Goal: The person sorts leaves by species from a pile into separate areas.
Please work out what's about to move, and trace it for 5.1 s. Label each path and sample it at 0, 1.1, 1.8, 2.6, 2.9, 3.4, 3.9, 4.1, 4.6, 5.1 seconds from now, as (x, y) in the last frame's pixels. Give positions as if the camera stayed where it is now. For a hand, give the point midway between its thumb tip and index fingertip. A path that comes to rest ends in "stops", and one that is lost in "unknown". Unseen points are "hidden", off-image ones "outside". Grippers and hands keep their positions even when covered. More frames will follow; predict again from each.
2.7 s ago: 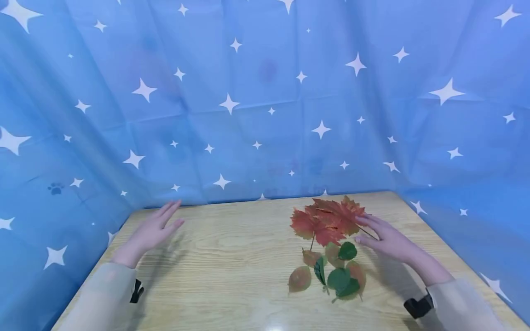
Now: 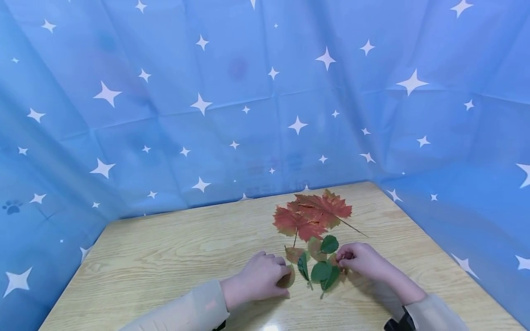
small red-brown oval leaf: (288, 277) (283, 273) (280, 269) (274, 261) (271, 262) (260, 250) (240, 238) (229, 231) (198, 217) (176, 219)
small red-brown oval leaf: (338, 263) (337, 264) (340, 256) (346, 248) (346, 251) (349, 255) stops
left hand: (293, 290) (287, 279) (288, 266) (285, 257) (282, 259) (270, 246) (249, 235) (237, 227) (206, 214) (183, 213)
right hand: (345, 264) (353, 275) (351, 264) (350, 250) (347, 245) (350, 249) stops

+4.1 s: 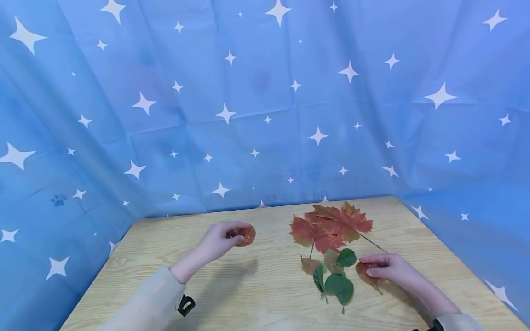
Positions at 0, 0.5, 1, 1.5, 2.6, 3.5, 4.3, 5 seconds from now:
small red-brown oval leaf: (246, 235) (217, 220) (196, 220) (188, 229) (183, 237) stops
small red-brown oval leaf: (367, 271) (367, 270) (367, 271) (366, 270) (366, 268) (333, 218) (266, 208) (242, 219)
left hand: (254, 233) (225, 217) (203, 215) (194, 225) (189, 238) stops
right hand: (370, 266) (370, 264) (369, 264) (369, 264) (369, 262) (333, 216) (269, 202) (245, 213)

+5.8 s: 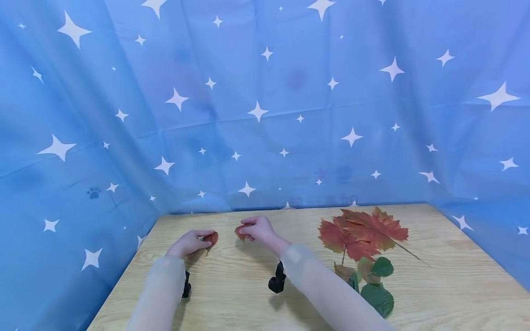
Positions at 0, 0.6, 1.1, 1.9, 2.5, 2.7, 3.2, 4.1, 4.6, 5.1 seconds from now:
small red-brown oval leaf: (242, 232) (233, 238) (233, 241) (229, 239) stops
left hand: (218, 238) (218, 238) (219, 237) (218, 237) (219, 234) (218, 232) (214, 228) (232, 217) (297, 235) (362, 276)
right hand: (246, 227) (237, 232) (237, 238) (232, 241) (232, 232) (232, 231) (233, 225) (304, 223) (356, 245) (367, 259)

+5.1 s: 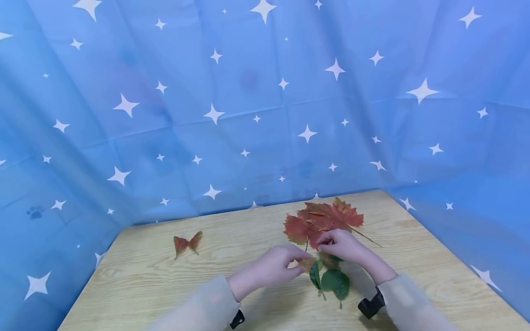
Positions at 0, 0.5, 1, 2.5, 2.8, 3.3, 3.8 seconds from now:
small red-brown pointed leaf: (306, 264) (307, 265) (303, 264) (303, 255) (299, 248) (293, 247) (287, 241)
narrow dark green leaf: (315, 275) (315, 275) (303, 279) stops
left hand: (316, 263) (319, 267) (314, 268) (309, 257) (307, 249) (303, 242) (299, 233)
right hand: (323, 247) (329, 250) (341, 256) (344, 247) (334, 248) (328, 251) (325, 250)

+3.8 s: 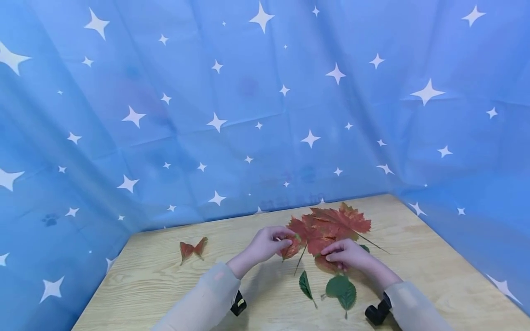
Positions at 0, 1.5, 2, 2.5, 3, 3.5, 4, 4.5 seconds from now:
small red-brown pointed leaf: (291, 246) (249, 241) (230, 238) (222, 246) stops
small red-brown leaf with green edge: (327, 263) (325, 263) (326, 263) (326, 263) (326, 262) (326, 260) (318, 239) (288, 230)
left hand: (302, 239) (258, 234) (240, 231) (230, 238) (230, 243) stops
right hand: (330, 256) (328, 257) (328, 257) (329, 257) (328, 257) (328, 254) (317, 233) (293, 224)

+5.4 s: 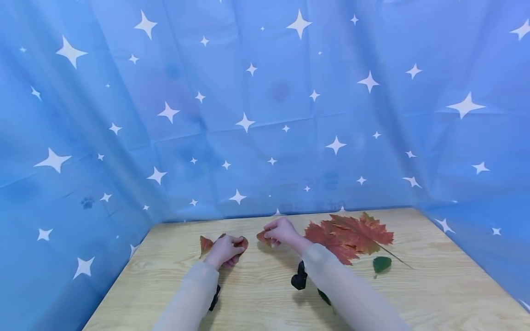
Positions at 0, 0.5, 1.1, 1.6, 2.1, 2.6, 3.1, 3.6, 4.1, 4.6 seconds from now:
narrow dark green leaf: (324, 297) (324, 297) (324, 297) (324, 297) (324, 297) (324, 297) (324, 297) (324, 297) (324, 297) (326, 283)
left hand: (250, 244) (250, 243) (250, 243) (251, 242) (250, 238) (272, 239) (308, 259) (328, 279) (336, 288) (333, 290)
right hand: (270, 232) (265, 241) (261, 247) (261, 242) (261, 233) (287, 229) (333, 242) (369, 260) (372, 288) (361, 293)

